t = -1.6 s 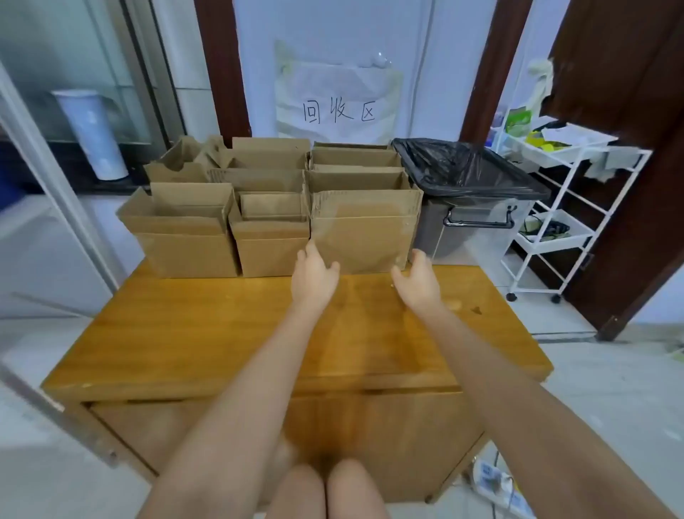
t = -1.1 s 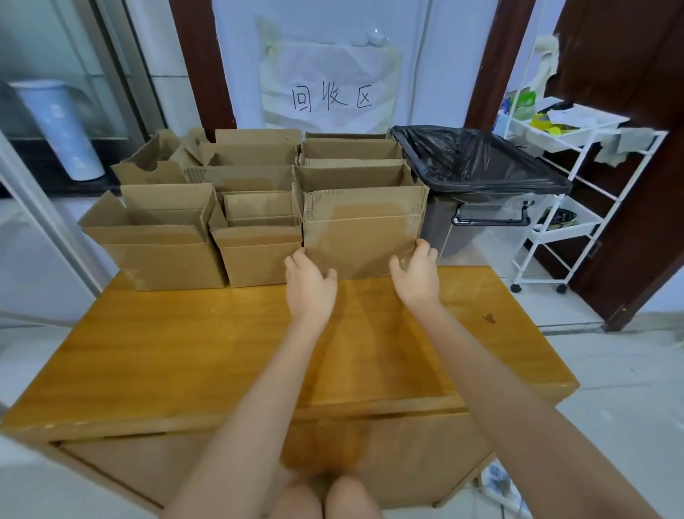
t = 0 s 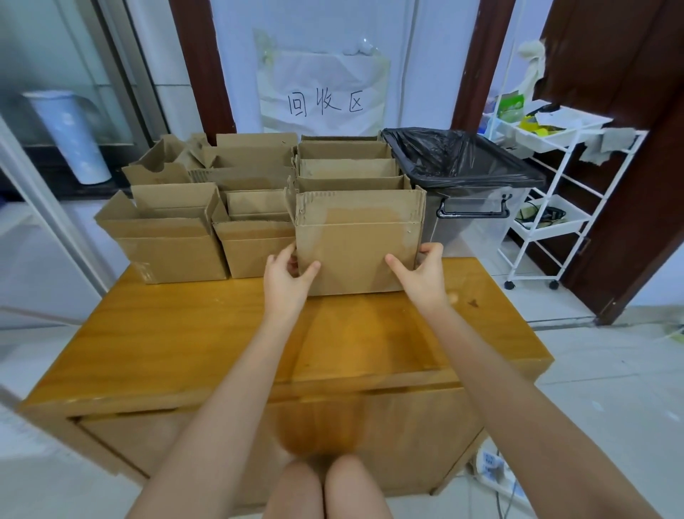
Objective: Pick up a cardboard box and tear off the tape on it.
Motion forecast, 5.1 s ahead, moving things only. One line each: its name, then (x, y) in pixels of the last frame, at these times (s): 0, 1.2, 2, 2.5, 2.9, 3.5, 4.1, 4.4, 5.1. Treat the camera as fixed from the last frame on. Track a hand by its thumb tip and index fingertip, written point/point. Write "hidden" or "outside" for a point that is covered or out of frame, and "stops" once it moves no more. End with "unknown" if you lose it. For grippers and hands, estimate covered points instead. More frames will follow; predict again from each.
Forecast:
brown cardboard box: (356, 240) (319, 286) (319, 331) (310, 302) (318, 311) (343, 314) stops
left hand: (318, 261)/(298, 241) (252, 301)/(240, 277) (268, 355)/(257, 300) (250, 253)/(246, 268) (254, 258)/(252, 275) (325, 297)/(317, 262) (352, 324)/(341, 294) (337, 336)/(336, 286) (333, 337)/(338, 283)
right hand: (385, 256)/(416, 249) (366, 299)/(400, 277) (369, 336)/(398, 273) (359, 251)/(384, 198) (296, 334)/(322, 280) (363, 299)/(362, 274) (352, 343)/(363, 297) (353, 332)/(363, 296) (349, 346)/(365, 298)

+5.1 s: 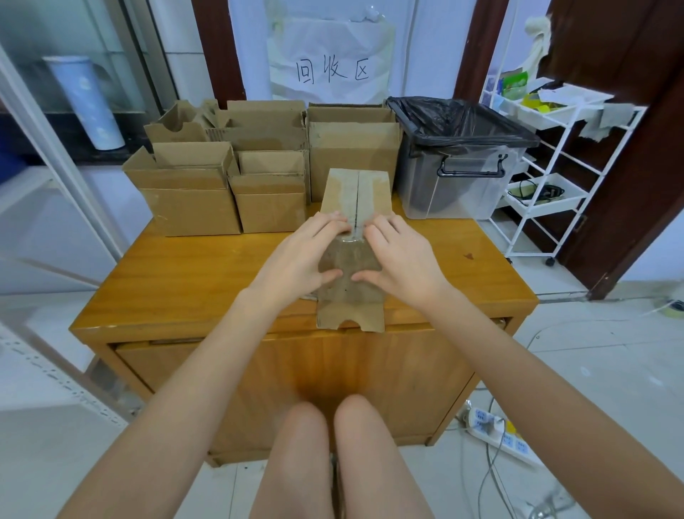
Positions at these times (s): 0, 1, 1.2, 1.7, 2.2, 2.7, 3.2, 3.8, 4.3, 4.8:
clear tape strip: (355, 229) (360, 227) (360, 227) (362, 225) (364, 227) (359, 218) (362, 217) (360, 218) stops
left hand: (342, 272)/(347, 224) (354, 261)/(350, 227) (353, 258)/(349, 226) (353, 257)/(356, 232) (357, 237)/(355, 234) (351, 240)/(348, 232) (338, 240)/(336, 228) (333, 239)/(332, 224) (317, 269)/(324, 244) (330, 243)/(322, 217)
right hand: (356, 282)/(371, 237) (368, 278)/(375, 236) (369, 264)/(375, 233) (370, 248)/(372, 233) (368, 253)/(372, 232) (372, 228)/(370, 229) (364, 228)/(376, 230) stops

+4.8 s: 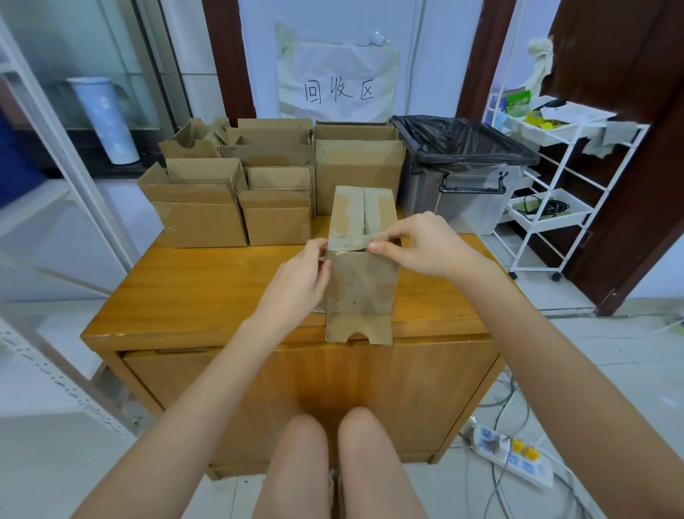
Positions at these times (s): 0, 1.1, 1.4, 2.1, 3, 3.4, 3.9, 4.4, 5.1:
clear tape strip: (358, 238) (358, 239) (352, 246) (360, 226) (375, 220) (370, 226) (379, 220) (376, 231) (385, 238)
left hand: (333, 257)/(326, 231) (347, 291)/(330, 256) (316, 277)/(306, 284) (320, 216)/(340, 202) (376, 223)/(379, 207) (382, 229)/(378, 210) (367, 209)/(375, 222) (380, 235)/(376, 216) (383, 226)/(384, 222)
right hand: (365, 242)/(371, 245) (366, 244)/(374, 251) (368, 246)/(370, 246) (369, 245)/(372, 252) (386, 214)/(383, 245) (374, 224)/(387, 249) (376, 213)/(378, 239) (377, 223)/(379, 244) (386, 257)/(400, 249)

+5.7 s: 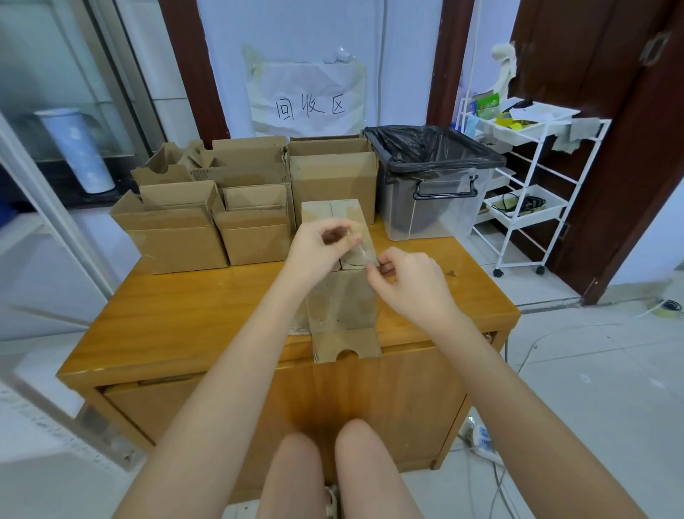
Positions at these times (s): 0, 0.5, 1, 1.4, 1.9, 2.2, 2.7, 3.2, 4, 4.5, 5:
clear tape strip: (361, 250) (361, 249) (362, 248) (364, 250) (368, 252) (370, 249) (362, 232) (345, 230) (351, 231) stops
left hand: (357, 237)/(362, 229) (363, 233)/(369, 223) (363, 232)/(368, 222) (363, 232)/(363, 234) (366, 234)/(363, 235) (364, 232)/(364, 238) (350, 220)/(349, 230) (338, 224)/(346, 228) (347, 233)/(354, 224) (346, 228)/(357, 220) (342, 233)/(350, 223)
right hand: (368, 262)/(378, 267) (364, 273)/(375, 267) (379, 271)/(376, 266) (366, 275)/(380, 274) (393, 270)/(397, 273) (397, 252)/(400, 252) (379, 220)/(380, 225) (346, 225)/(366, 227) (350, 222)/(360, 227) (351, 228)/(357, 220) (362, 208)/(357, 225)

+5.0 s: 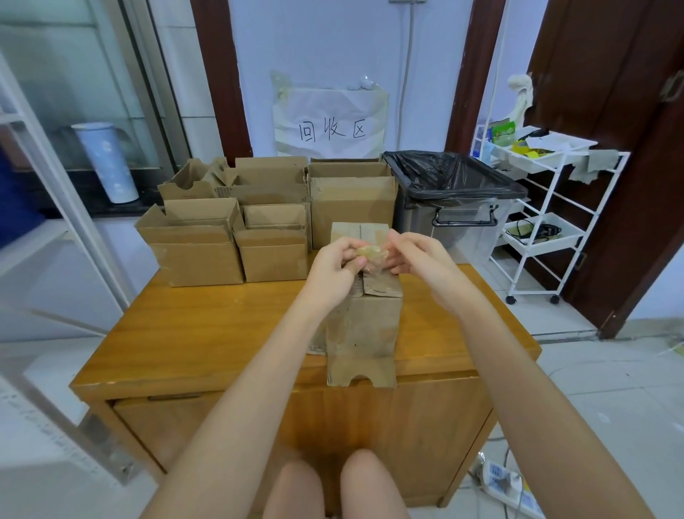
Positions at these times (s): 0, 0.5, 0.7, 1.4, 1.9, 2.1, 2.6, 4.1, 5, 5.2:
brown cardboard box: (362, 306) (362, 306) (362, 306) (362, 306) (362, 306) (362, 306) (365, 310) (346, 316) stops
left hand: (361, 258)/(370, 248) (357, 260)/(370, 255) (357, 260)/(361, 247) (364, 257)/(366, 243) (360, 272)/(363, 264) (361, 270)/(366, 265) (379, 278)/(345, 255) (362, 277)/(348, 284) (360, 272)/(346, 276) (361, 273)/(347, 276)
right hand: (384, 234)/(379, 252) (367, 269)/(367, 258) (362, 273)/(365, 259) (367, 269)/(366, 257) (367, 271)/(370, 265) (365, 263)/(372, 269) (362, 267)/(363, 250) (384, 249)/(396, 252) (376, 247)/(379, 248) (374, 249)/(380, 256)

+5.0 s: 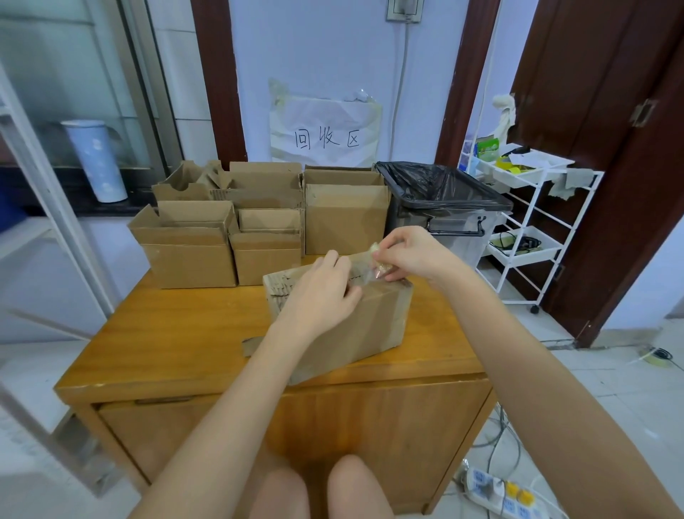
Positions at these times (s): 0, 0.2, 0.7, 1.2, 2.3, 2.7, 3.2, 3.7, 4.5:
clear tape strip: (375, 262) (371, 267) (365, 267) (372, 259) (369, 268) (370, 266) (388, 256) (375, 259) (385, 269)
right hand: (372, 253)/(375, 253) (370, 255)/(376, 261) (354, 254)/(369, 274) (369, 267)/(382, 270) (389, 250)/(395, 257) (364, 265)/(380, 261) (387, 259)/(401, 254) (376, 259)/(389, 253) (381, 266)/(401, 270)

